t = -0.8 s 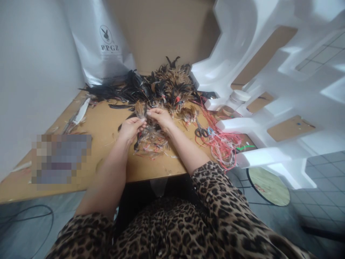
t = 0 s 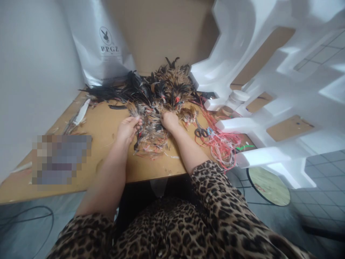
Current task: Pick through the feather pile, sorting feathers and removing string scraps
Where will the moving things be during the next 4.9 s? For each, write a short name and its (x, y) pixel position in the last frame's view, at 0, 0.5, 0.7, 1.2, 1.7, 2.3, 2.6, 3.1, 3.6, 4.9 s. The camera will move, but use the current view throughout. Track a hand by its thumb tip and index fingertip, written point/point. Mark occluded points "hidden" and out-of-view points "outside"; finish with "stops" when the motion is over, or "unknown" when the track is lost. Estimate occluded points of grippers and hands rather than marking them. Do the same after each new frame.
pale plastic string scrap: hidden (159, 108) (163, 106) (160, 115) (163, 113) hidden hidden hidden hidden hidden
right hand: (163, 118)/(163, 118) (158, 111)/(160, 113) (162, 105)/(162, 106) (159, 110)/(159, 112) (162, 107)/(161, 109) (162, 133)/(162, 131) (152, 128)/(152, 127) (157, 115)/(157, 114) (160, 126)/(159, 128) (158, 117)/(158, 115)

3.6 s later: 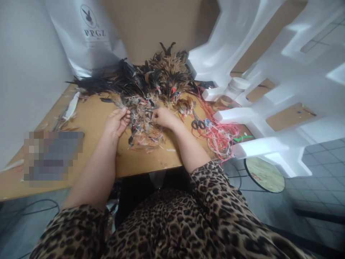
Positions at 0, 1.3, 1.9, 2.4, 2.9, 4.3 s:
small bunch of brown and black feathers: (118, 101) (128, 104) (126, 103) (129, 105) (133, 106) (132, 103)
left hand: (128, 109)/(127, 110) (135, 113)/(134, 114) (134, 112)/(134, 113) (136, 113)/(136, 114) (140, 115)/(140, 115) (138, 114)/(137, 116)
right hand: (154, 119)/(154, 120) (153, 109)/(152, 107) (148, 118)/(149, 119) (146, 108)/(147, 110) (142, 110)/(142, 111) (142, 110)/(143, 111)

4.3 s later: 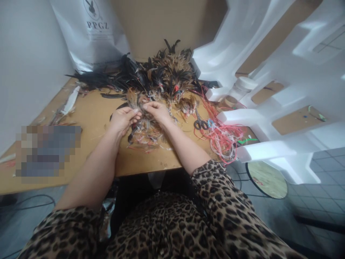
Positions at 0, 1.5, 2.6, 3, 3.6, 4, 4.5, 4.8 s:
small bunch of brown and black feathers: (133, 99) (123, 98) (131, 103) (132, 103) (134, 100) (135, 101) stops
left hand: (139, 111)/(138, 113) (132, 107)/(132, 107) (137, 112)/(137, 110) (138, 112)/(137, 110) (141, 112)/(139, 113) (142, 112)/(140, 113) stops
right hand: (144, 106)/(144, 108) (152, 103)/(154, 105) (147, 103)/(150, 104) (148, 105)/(148, 102) unknown

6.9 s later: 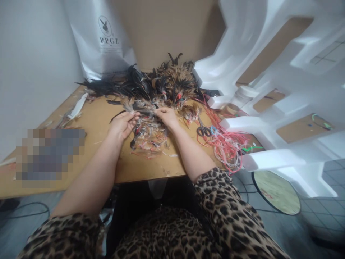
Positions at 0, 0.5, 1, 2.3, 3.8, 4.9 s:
small bunch of brown and black feathers: (128, 105) (131, 106) (137, 108) stops
long dark feather: (144, 112) (136, 112) hidden hidden hidden hidden
left hand: (135, 113)/(134, 113) (139, 113)/(137, 115) (143, 115)/(141, 118) (146, 119)/(146, 119) (143, 119)/(145, 119) (144, 116)/(145, 117)
right hand: (154, 112)/(154, 113) (147, 113)/(146, 117) (141, 116)/(142, 121) (145, 114)/(147, 115) (150, 117)/(149, 118) (145, 112)/(147, 114)

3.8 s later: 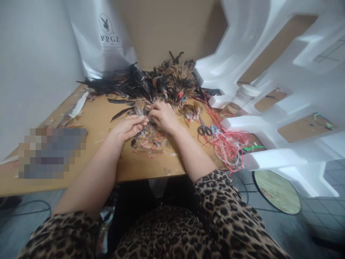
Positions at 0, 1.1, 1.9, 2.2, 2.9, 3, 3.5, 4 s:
left hand: (144, 118)/(146, 118) (145, 115)/(146, 116) (143, 114)/(143, 113) (146, 117)/(145, 118) (147, 117)/(146, 119) (147, 117)/(147, 120) (150, 121)/(149, 125) (146, 117)/(145, 121)

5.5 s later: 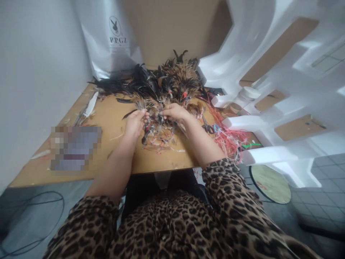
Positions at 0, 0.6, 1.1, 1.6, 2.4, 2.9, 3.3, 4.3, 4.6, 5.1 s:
small bunch of brown and black feathers: (140, 105) (135, 102) (142, 104) (148, 106) (153, 109) (154, 110) (155, 109) (135, 100) (139, 101) (140, 102)
left hand: (146, 110)/(146, 111) (142, 107)/(141, 110) (148, 111)/(148, 113) (153, 115)/(153, 117) (158, 119)/(158, 120) (159, 121)/(159, 122) (159, 121)/(159, 124) (144, 108)/(145, 110) (146, 109)/(147, 111) (147, 110)/(147, 112)
right hand: (159, 113)/(164, 116) (168, 110)/(169, 115) (166, 122)/(167, 124) (166, 120)/(166, 122) (159, 115)/(161, 117) (158, 118)/(160, 119) (158, 116)/(161, 120) (161, 125)/(159, 126) (156, 125)/(152, 123) (153, 123)/(153, 125)

